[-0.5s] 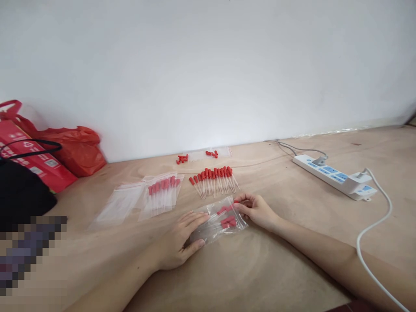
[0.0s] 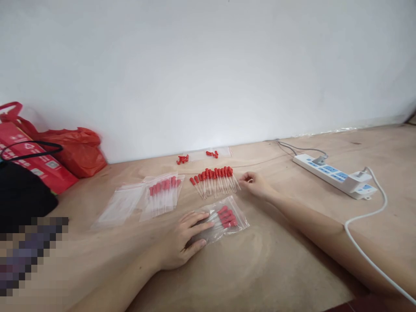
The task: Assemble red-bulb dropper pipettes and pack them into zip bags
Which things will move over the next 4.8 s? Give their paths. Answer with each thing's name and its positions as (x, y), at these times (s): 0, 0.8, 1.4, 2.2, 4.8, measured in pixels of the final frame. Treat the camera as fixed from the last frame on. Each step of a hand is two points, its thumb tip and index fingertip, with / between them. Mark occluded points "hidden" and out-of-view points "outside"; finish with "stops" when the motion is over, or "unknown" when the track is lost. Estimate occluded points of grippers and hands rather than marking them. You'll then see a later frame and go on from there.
clear zip bag: (220, 220) (220, 221) (219, 220) (219, 220) (131, 211)
stack of empty zip bags: (122, 205) (122, 205) (122, 205) (122, 205) (110, 194)
red-bulb dropper: (235, 179) (246, 175) (236, 207) (218, 213) hidden
right hand: (239, 183)/(240, 184) (244, 172)/(246, 163) (244, 198)/(242, 196) (232, 214)/(236, 219) (232, 211)/(229, 208)

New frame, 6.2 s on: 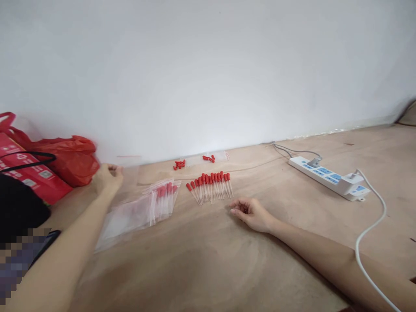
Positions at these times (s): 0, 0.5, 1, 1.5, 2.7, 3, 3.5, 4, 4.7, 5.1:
clear zip bag: (128, 176) (204, 233) (206, 235) (208, 236) (211, 228) (217, 228) stops
red-bulb dropper: (230, 183) (230, 183) (230, 184) (243, 205) (220, 234) (224, 230) (224, 235) stops
red-bulb dropper: hidden hidden hidden (227, 186) (227, 186) (227, 186) (227, 186) (228, 184) (249, 200) (237, 210)
left hand: (125, 169)/(121, 170) (212, 260)/(216, 249) (223, 286)/(235, 251) (208, 265)/(221, 244) (220, 271)/(230, 239) (207, 253)/(214, 230) (207, 253)/(216, 234) (207, 252)/(218, 241) (208, 254)/(217, 237) (209, 253)/(216, 228)
right hand: (231, 213)/(228, 211) (231, 175)/(230, 176) (230, 173)/(230, 176) (250, 186)/(251, 189) (230, 235)/(228, 228) (231, 218)/(234, 223) (234, 213)/(239, 216) (225, 177)/(227, 176) (252, 184)/(254, 182) (243, 196)/(247, 195)

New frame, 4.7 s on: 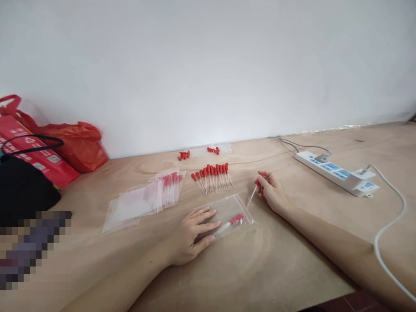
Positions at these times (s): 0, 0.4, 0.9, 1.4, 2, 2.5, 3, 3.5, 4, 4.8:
red-bulb dropper: (254, 191) (242, 199) (230, 220) (230, 220) (229, 219) (230, 220) hidden hidden hidden hidden
red-bulb dropper: (229, 175) (229, 175) (229, 175) (229, 175) (230, 173) (252, 188) (236, 200) (228, 212) (226, 216) (227, 217)
red-bulb dropper: hidden hidden hidden hidden (232, 178) (232, 178) (232, 178) (232, 178) (233, 177) (246, 191)
left hand: (212, 239)/(221, 224) (213, 238)/(220, 216) (213, 238)/(220, 215) (213, 239)/(222, 224) (213, 239)/(223, 224) (213, 239)/(222, 222) (212, 238)/(220, 213) (213, 238)/(221, 217) stops
right hand: (258, 175)/(258, 174) (249, 186)/(252, 186) (240, 214)/(245, 214) (236, 180)/(237, 182) (229, 161)/(230, 165) (257, 171)/(257, 170) (246, 191)/(247, 192) (241, 208)/(234, 209) (232, 168)/(235, 170) (255, 178)/(256, 183)

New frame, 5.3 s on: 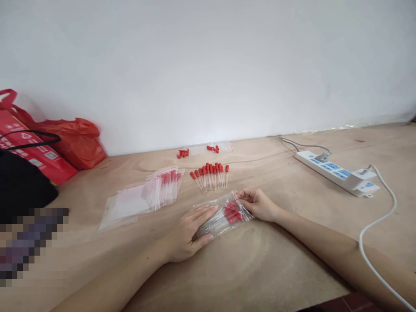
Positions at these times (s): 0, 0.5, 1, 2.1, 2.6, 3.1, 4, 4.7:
clear zip bag: (223, 215) (223, 215) (222, 214) hidden (222, 216) (221, 216) (212, 228) (119, 196)
red-bulb dropper: (227, 176) (227, 176) (227, 175) (237, 194) (224, 207) (221, 208) hidden hidden
left hand: (211, 236)/(219, 208) (211, 236)/(221, 214) (211, 237)/(222, 219) unknown
right hand: (235, 202)/(237, 203) (237, 189)/(237, 190) (227, 166)/(230, 168) (246, 182)/(251, 182) (232, 199)/(232, 199) (229, 199)/(229, 203) (227, 203)/(231, 204) (231, 199)/(233, 201)

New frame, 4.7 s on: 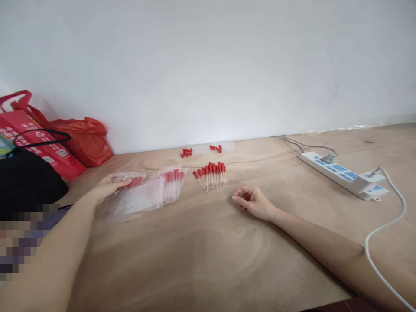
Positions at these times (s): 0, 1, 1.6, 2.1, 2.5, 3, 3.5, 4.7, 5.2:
stack of empty zip bags: (139, 198) hidden (193, 216) (196, 215) (196, 214) hidden hidden hidden hidden
clear zip bag: hidden hidden hidden hidden hidden (175, 218) (200, 216) stops
clear zip bag: hidden hidden hidden hidden hidden (215, 204) (249, 175) (253, 177) (253, 177)
clear zip bag: hidden hidden hidden hidden hidden (212, 216) (232, 204) (241, 199) (252, 179)
right hand: (233, 199)/(235, 201) (233, 200)/(235, 202) (234, 200)/(236, 202) (233, 204)/(234, 206) (221, 206)/(229, 209) (220, 212)/(223, 213) (251, 171)/(251, 171) (252, 185)/(251, 183) (231, 171)/(232, 165)

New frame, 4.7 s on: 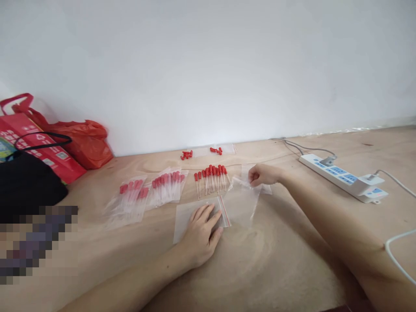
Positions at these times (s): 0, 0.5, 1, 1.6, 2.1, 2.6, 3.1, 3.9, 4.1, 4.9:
clear zip bag: (202, 219) (201, 217) (205, 216) (205, 215) (206, 214) (204, 212) (203, 214) (216, 216) (215, 216) (219, 217)
clear zip bag: (242, 202) (253, 182) stops
red-bulb dropper: (227, 177) (227, 177) (239, 173) (241, 192) (231, 205) (223, 213) (221, 215) (223, 221) (223, 223) (227, 227)
left hand: (219, 229)/(222, 212) (223, 233)/(221, 211) (209, 236)/(218, 219) unknown
right hand: (253, 187)/(251, 185) (231, 173)/(232, 167) (236, 171)/(236, 162) (240, 186)/(248, 179) (236, 200)/(240, 199) (226, 214)/(231, 212) (226, 218)/(230, 213) (235, 207)/(236, 218) (233, 216)/(240, 217) (230, 175)/(233, 175)

